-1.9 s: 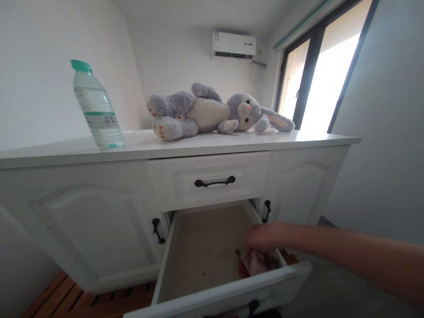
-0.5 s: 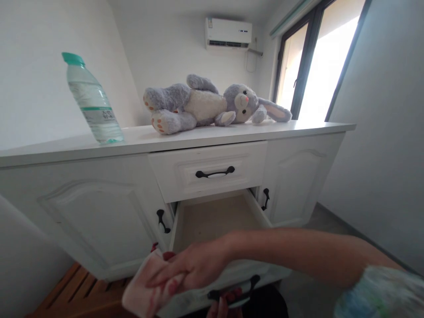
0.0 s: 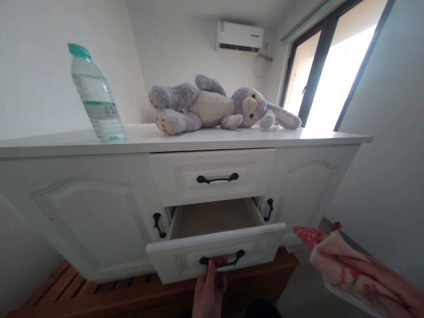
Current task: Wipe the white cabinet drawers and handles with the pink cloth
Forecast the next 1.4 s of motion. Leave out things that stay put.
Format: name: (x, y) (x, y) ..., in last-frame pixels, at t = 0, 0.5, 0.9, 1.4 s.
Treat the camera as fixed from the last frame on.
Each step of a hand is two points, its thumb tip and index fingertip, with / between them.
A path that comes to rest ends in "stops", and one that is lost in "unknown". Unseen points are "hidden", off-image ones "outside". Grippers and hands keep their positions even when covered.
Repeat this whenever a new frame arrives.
pink cloth: (158, 252) (170, 222) (210, 212) (240, 230)
white drawer with black handle: (217, 246) (217, 214) stops
left hand: (215, 261)/(218, 261) (175, 230)/(171, 222) (228, 218)/(223, 206) (254, 234)/(259, 220)

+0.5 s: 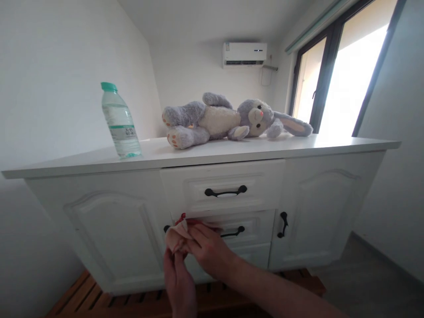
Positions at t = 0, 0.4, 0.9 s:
pink cloth: (179, 237) (219, 226) (251, 247)
left hand: (183, 245)/(180, 236) (237, 233)/(232, 220) (267, 252)/(272, 236)
right hand: (188, 248)/(184, 240) (236, 226)/(232, 225) (268, 244)/(262, 238)

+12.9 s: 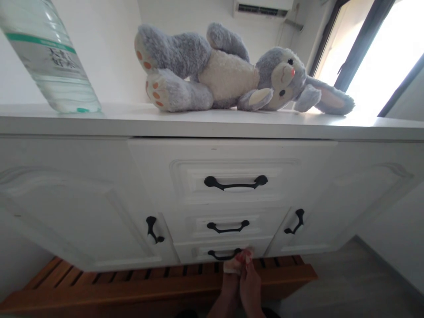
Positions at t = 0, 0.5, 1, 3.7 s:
pink cloth: (237, 262) (212, 284) (244, 268) hidden
left hand: (245, 258)/(246, 257) (194, 297)/(196, 290) (196, 296)/(202, 295) unknown
right hand: (238, 266)/(239, 261) (225, 269)/(222, 266) (216, 267)/(213, 258) unknown

